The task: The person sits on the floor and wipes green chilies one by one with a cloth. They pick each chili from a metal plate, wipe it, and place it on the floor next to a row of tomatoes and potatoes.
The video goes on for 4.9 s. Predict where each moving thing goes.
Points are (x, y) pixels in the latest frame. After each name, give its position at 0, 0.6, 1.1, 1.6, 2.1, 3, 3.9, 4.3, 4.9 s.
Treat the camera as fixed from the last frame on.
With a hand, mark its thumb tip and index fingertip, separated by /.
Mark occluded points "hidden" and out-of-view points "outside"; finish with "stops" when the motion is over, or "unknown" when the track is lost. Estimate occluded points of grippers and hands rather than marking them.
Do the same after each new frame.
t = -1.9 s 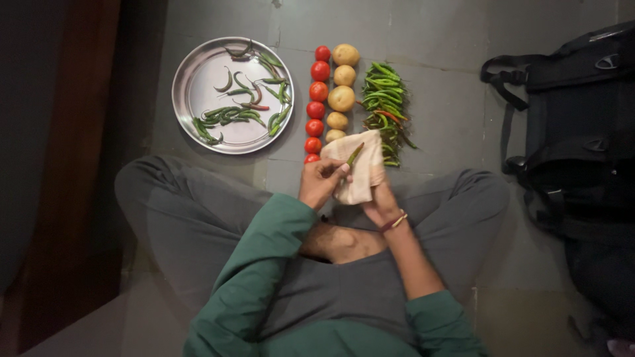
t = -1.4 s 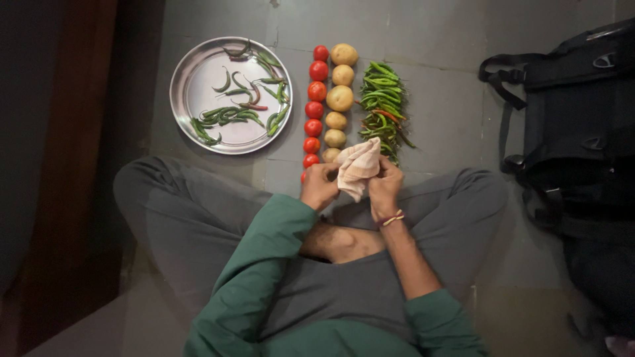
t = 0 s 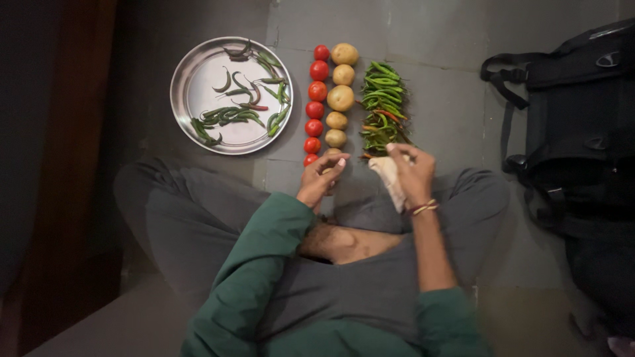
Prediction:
beige cloth: (388, 178) (399, 155) (404, 178) (360, 201) (355, 201) (367, 167) (360, 160) (373, 158) (343, 166)
olive-green chili: (388, 140) (386, 117) hidden hidden hidden hidden hidden hidden hidden
green chili: (236, 92) (236, 92) (236, 92) (236, 92) (237, 96) (345, 152) hidden hidden hidden
left hand: (343, 163)/(347, 158) (341, 165)/(345, 163) (335, 164)/(337, 164) (269, 122)/(266, 125) (224, 101)/(223, 98) (338, 165)/(340, 164) (348, 182)/(348, 180) (349, 181)/(349, 179) (342, 169)/(344, 163)
right hand: (391, 148)/(392, 148) (399, 127)/(407, 127) (442, 165)/(408, 153) (381, 185)/(363, 176) (370, 184)/(357, 175) (400, 157)/(370, 145) (363, 158)/(369, 147) (380, 151)/(387, 142) (349, 164)/(347, 162)

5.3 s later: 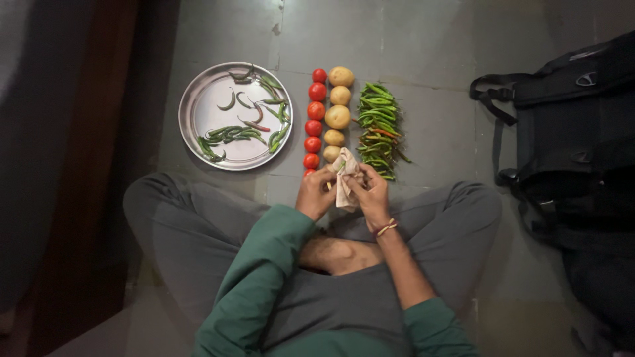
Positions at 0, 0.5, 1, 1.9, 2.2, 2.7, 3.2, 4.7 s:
beige cloth: (345, 177) (356, 170) (342, 176) (342, 172) (345, 178) (364, 170) (369, 165) (345, 167)
green chili: (342, 167) (345, 168) (347, 169) (345, 162) (344, 166) (344, 163) (344, 161) (351, 156)
right hand: (346, 178)/(350, 164) (358, 171)/(363, 161) (344, 175)/(344, 164) (355, 174)/(348, 166) (344, 178)/(347, 166) (367, 167)/(373, 159) (388, 160)/(381, 157) (357, 169)/(346, 165)

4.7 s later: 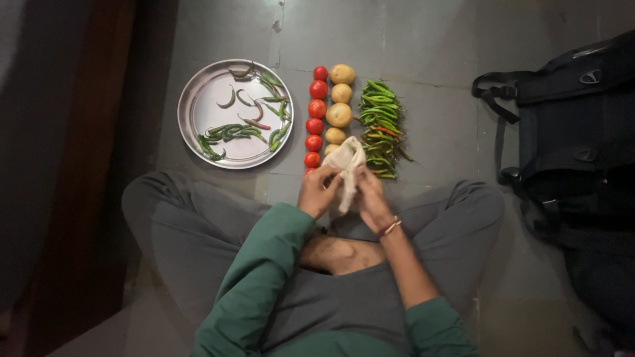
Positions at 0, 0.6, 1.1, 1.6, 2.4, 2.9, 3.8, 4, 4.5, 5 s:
beige cloth: (346, 167) (360, 170) (380, 162) (349, 173) (385, 161) (351, 173) (340, 173) (348, 174) (380, 163) (353, 203)
green chili: (352, 156) (349, 155) (346, 154) (354, 156) (350, 161) (350, 162) (350, 163) (352, 167) (355, 177) (338, 152)
left hand: (343, 176)/(342, 171) (350, 187)/(342, 185) (341, 172)/(338, 173) (343, 187)/(342, 177) (344, 174)/(343, 172) (342, 184)/(340, 179) (343, 179)/(341, 174) (343, 185)/(340, 176) (348, 186)/(346, 183) (336, 169)/(342, 166)
right hand: (358, 169)/(347, 165) (361, 169)/(369, 162) (393, 160)/(388, 159) (348, 175)/(350, 167) (402, 159)/(394, 157) (352, 172)/(356, 164) (344, 172)/(339, 174) (349, 174)/(350, 167) (383, 161)/(391, 154) (352, 172)/(344, 173)

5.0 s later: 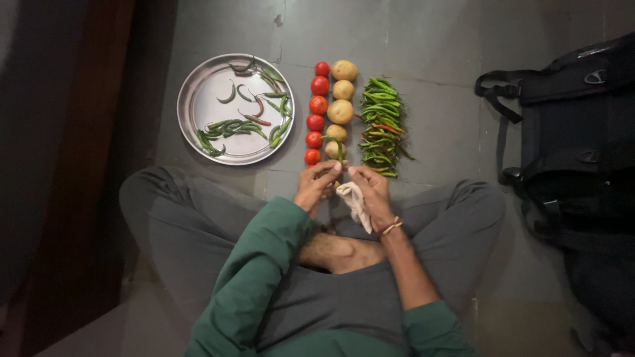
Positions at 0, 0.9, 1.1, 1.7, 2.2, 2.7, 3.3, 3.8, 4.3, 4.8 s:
beige cloth: (354, 203) (398, 180) (397, 177) (413, 187) (365, 207) (362, 204) (365, 195) (348, 167) (364, 168) (374, 165)
green chili: (339, 152) (382, 149) (382, 149) hidden hidden hidden hidden hidden hidden hidden
red-tipped chili: (258, 120) (258, 120) (258, 120) (258, 120) (258, 120) (258, 120) (279, 107) (362, 160) (357, 159) (351, 159)
left hand: (337, 169)/(343, 165) (342, 175)/(342, 168) (343, 175)/(343, 171) (333, 167)/(335, 164) (262, 128)/(261, 123) (239, 116)/(241, 116) (268, 122)/(269, 116) (346, 180)/(349, 177) (350, 185)/(349, 177) (341, 172)/(343, 175)
right hand: (353, 172)/(346, 173) (393, 153)/(397, 153) (390, 152)/(396, 151) (463, 174)/(419, 160) (414, 193)/(367, 185) (401, 187)/(360, 181) (400, 180)/(365, 173) (355, 178)/(352, 161) (364, 174)/(371, 159) (383, 168)/(379, 161)

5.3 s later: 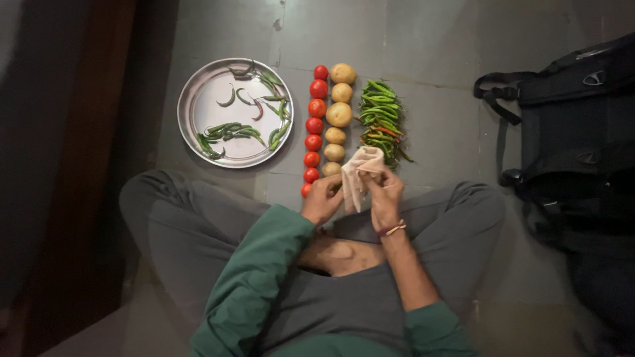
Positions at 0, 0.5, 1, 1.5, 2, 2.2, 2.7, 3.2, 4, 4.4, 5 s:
beige cloth: (360, 173) (373, 168) (359, 175) (384, 169) (345, 180) (357, 175) (378, 168) (353, 177) (379, 164) (352, 211) (395, 193)
red-tipped chili: (353, 165) (357, 167) (357, 169) (357, 172) (357, 169) (357, 168) (357, 165) (353, 163) (347, 158) (333, 156) (382, 147)
left hand: (347, 188)/(349, 178) (348, 183)/(350, 180) (348, 189)/(349, 182) (348, 182)/(346, 183) (342, 188)/(347, 176) (345, 187)/(351, 183) (348, 180)/(347, 180) (346, 187)/(347, 180) (343, 172)/(344, 175) (334, 169)/(343, 166) (337, 170)/(343, 169)
right hand: (362, 171)/(364, 167) (388, 170)/(378, 162) (360, 177)/(364, 167) (386, 170)/(391, 163) (348, 182)/(347, 173) (360, 174)/(362, 165) (391, 166)/(382, 161) (354, 176)/(353, 171) (396, 166)/(392, 154) (346, 184)/(343, 178) (397, 165)/(399, 163)

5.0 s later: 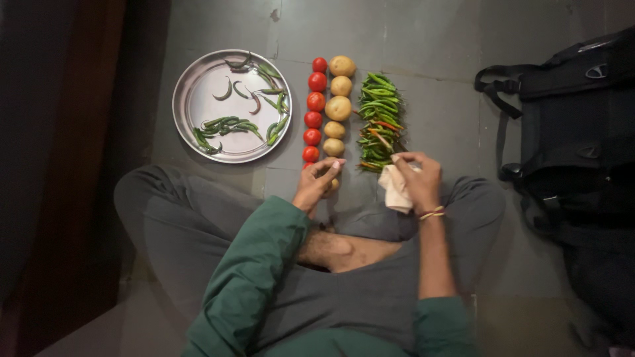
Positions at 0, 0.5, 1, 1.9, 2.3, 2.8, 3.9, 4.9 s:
beige cloth: (395, 187) (405, 192) (410, 177) (380, 197) (378, 197) (381, 195) (351, 178) (352, 176)
red-tipped chili: (382, 141) (379, 157) (379, 157) hidden hidden hidden hidden hidden
left hand: (337, 164)/(343, 163) (337, 165)/(342, 167) (337, 166)/(341, 168) (210, 125)/(209, 124) (216, 131)/(219, 128) (205, 102)/(198, 103) (339, 183)/(339, 185) (341, 184)/(340, 185)
right hand: (397, 160)/(399, 158) (400, 165)/(405, 162) (431, 147)/(413, 150) (419, 180)/(372, 167) (413, 182)/(378, 170) (412, 180)/(378, 167) (351, 174)/(356, 160) (354, 173)/(360, 158)

